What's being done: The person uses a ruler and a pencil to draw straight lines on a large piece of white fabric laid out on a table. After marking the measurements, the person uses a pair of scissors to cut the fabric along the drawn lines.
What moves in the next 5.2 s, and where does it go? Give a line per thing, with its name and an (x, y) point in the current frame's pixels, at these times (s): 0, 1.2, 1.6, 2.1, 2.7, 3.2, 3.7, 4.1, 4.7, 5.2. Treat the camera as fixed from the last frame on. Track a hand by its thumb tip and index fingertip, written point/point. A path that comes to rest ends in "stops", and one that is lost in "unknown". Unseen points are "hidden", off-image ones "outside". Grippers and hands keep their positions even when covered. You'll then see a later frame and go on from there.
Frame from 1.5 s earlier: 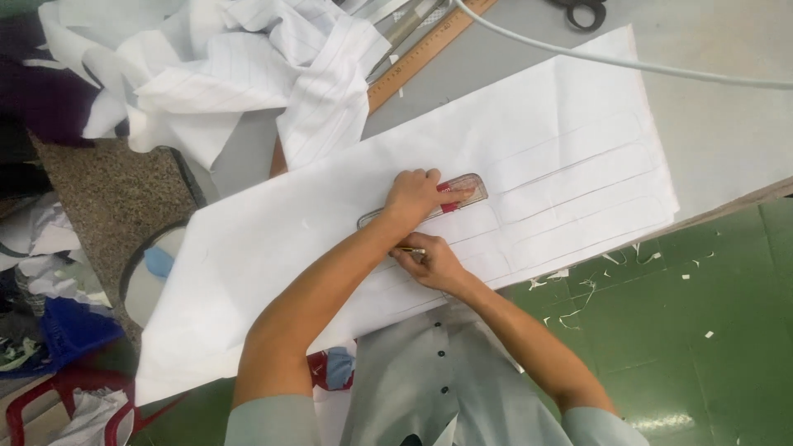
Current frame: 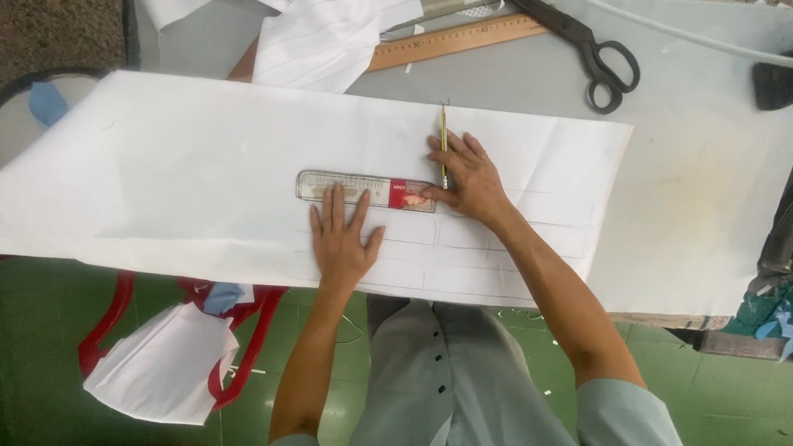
yellow and black pencil: (444, 146) (443, 146) (446, 146) (446, 146) (445, 146) (382, 148) (274, 169) (287, 164) (357, 225) (328, 216)
left hand: (382, 226)/(368, 191) (380, 228)/(361, 191) (383, 226)/(358, 189) (382, 227)/(355, 190) (382, 226)/(362, 192) (380, 227)/(364, 193) (378, 230)/(364, 194) (375, 228)/(365, 194) (329, 188)/(368, 195) (326, 188)/(370, 197)
right hand: (421, 196)/(431, 158) (419, 194)/(433, 157) (419, 195)/(432, 158) (420, 195)/(433, 156) (420, 193)/(433, 157) (374, 158)/(363, 145) (260, 174)/(278, 177) (276, 167)/(291, 166) (353, 229)/(348, 225) (321, 215)/(319, 211)

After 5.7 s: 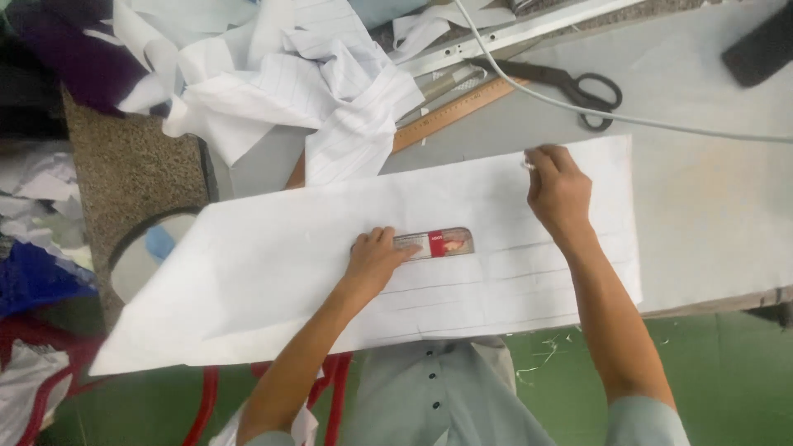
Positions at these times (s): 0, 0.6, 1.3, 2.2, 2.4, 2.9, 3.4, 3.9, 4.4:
red and white cardboard template: (419, 245) (403, 249) (407, 245) (424, 101) stops
yellow and black pencil: (529, 166) (463, 119) (429, 126) (484, 264) (525, 275) (538, 236) (547, 234) stops
wooden ruler: (436, 120) (439, 120) (433, 126) (427, 257) (426, 263) (419, 246) stops
left hand: (398, 261)/(414, 250) (400, 262)/(389, 249) (402, 262)/(388, 248) (331, 285)/(300, 281) (377, 290)/(333, 285) (409, 249)/(358, 250) (416, 247)/(354, 249) stops
right hand: (537, 163)/(530, 158) (459, 131)/(449, 113) (433, 123)/(436, 122) (475, 261)/(474, 259) (506, 271)/(503, 254) (527, 243)/(521, 229) (540, 233)/(527, 230) stops

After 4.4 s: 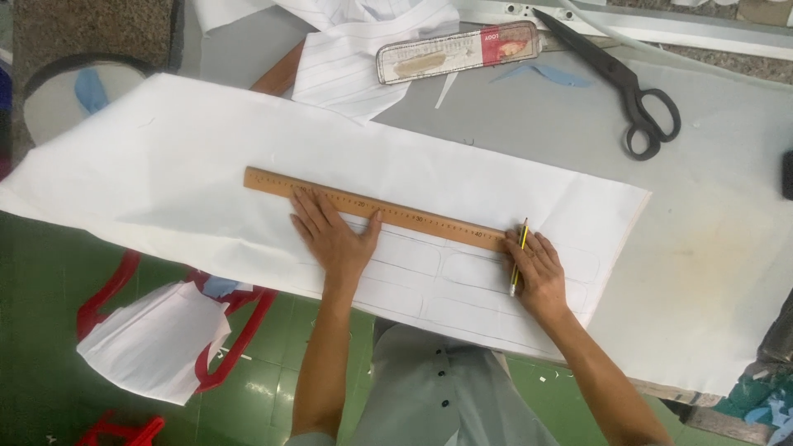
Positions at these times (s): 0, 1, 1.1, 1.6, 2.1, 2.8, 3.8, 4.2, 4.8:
yellow and black pencil: (519, 256) (372, 183) (313, 172) (516, 220) (582, 298) (639, 288) (650, 256) (624, 245) (614, 247)
wooden ruler: (384, 212) (366, 205) (363, 204) (386, 214) (432, 245) (480, 237) (475, 235) stops
left hand: (384, 214)/(315, 188) (385, 211)/(314, 186) (383, 207)/(314, 187) (384, 212)/(316, 191) (418, 240)/(354, 218) (494, 245)/(435, 221) (504, 245)/(437, 221) stops
right hand: (509, 253)/(503, 240) (369, 202)/(392, 194) (306, 181)/(333, 180) (497, 221)/(492, 220) (567, 290)/(560, 284) (626, 283)/(615, 276) (627, 252)/(622, 249) (610, 246)/(611, 250) (600, 248)/(607, 250)

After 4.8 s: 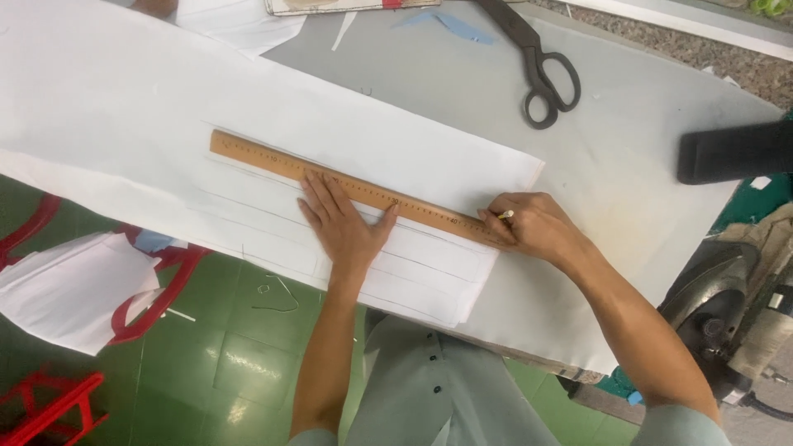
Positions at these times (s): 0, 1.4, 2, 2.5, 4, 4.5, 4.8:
yellow and black pencil: (499, 216) (487, 277) (510, 292) (511, 291) (330, 192) (469, 270) (382, 263)
wooden ruler: (362, 192) (350, 216) (363, 229) (364, 229) (341, 224) (324, 228) (235, 194)
left hand: (399, 207)/(324, 174) (372, 242)/(335, 201) (389, 240)/(326, 210) (392, 240)/(327, 210) (394, 238)/(326, 211) (363, 238)/(288, 210) (281, 206)/(203, 178)
right hand: (486, 216)/(494, 218) (472, 280)/(472, 267) (497, 285)/(494, 282) (500, 281)/(495, 280) (317, 206)/(338, 207) (449, 275)/(444, 264) (368, 278)/(364, 259)

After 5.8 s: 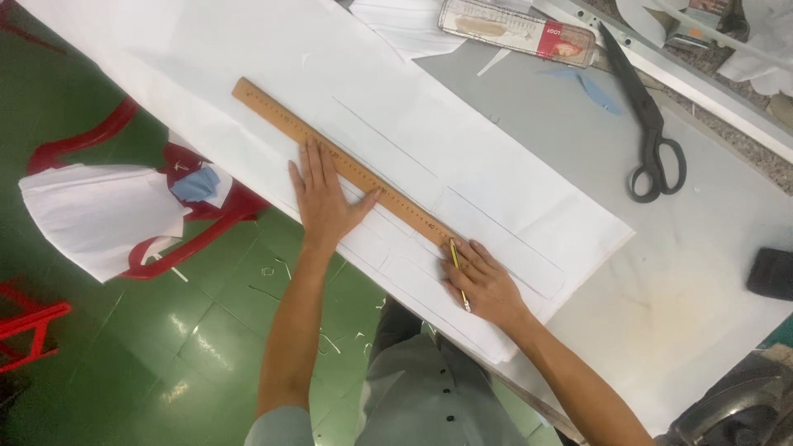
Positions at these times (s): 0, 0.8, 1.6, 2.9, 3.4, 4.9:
yellow and black pencil: (460, 275) (458, 274) (459, 274) (301, 94) (528, 240) (573, 334)
wooden ruler: (349, 168) (349, 165) (348, 165) (351, 169) (357, 171) (451, 252)
left hand: (380, 194)/(324, 143) (380, 193)/(324, 141) (380, 194)/(323, 141) (377, 195)/(326, 143) (383, 195)/(329, 144) (472, 271)/(421, 231)
right hand: (441, 281)/(441, 266) (442, 280)/(440, 268) (443, 277)/(441, 265) (293, 105)/(309, 113) (514, 244)/(514, 226) (557, 321)/(558, 318)

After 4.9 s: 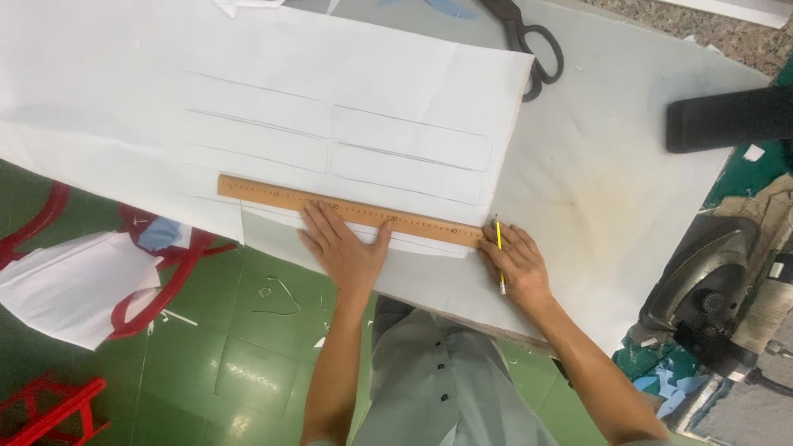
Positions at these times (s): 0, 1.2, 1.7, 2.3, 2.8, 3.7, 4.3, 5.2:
yellow and black pencil: (501, 254) (505, 246) (497, 250) (484, 218) (313, 182) (356, 232) (364, 235) (363, 235)
wooden ruler: (357, 213) (356, 212) (353, 213) (350, 211) (332, 209) (221, 191) (226, 185) (225, 184)
left hand: (390, 225)/(320, 202) (391, 226)/(321, 202) (391, 226)/(320, 203) (390, 225)/(319, 201) (391, 222)/(315, 201) (257, 197)/(175, 178) (264, 196)/(177, 172) (264, 196)/(178, 170)
right hand: (484, 245)/(481, 243) (487, 242)/(483, 232) (475, 247)/(472, 241) (466, 217)/(467, 217) (306, 194)/(333, 193) (348, 233)/(342, 225) (358, 232)/(350, 227) (357, 234)/(349, 226)

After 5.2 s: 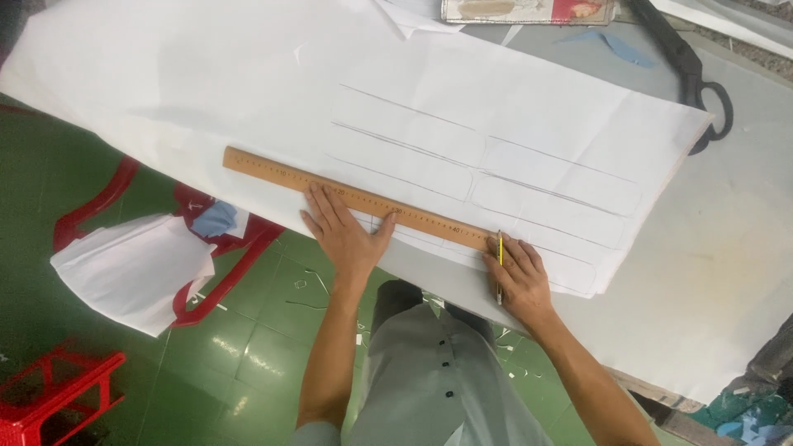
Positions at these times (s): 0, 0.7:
yellow and black pencil: (499, 266) (459, 202)
right hand: (492, 264)/(484, 255) (441, 205)/(455, 213)

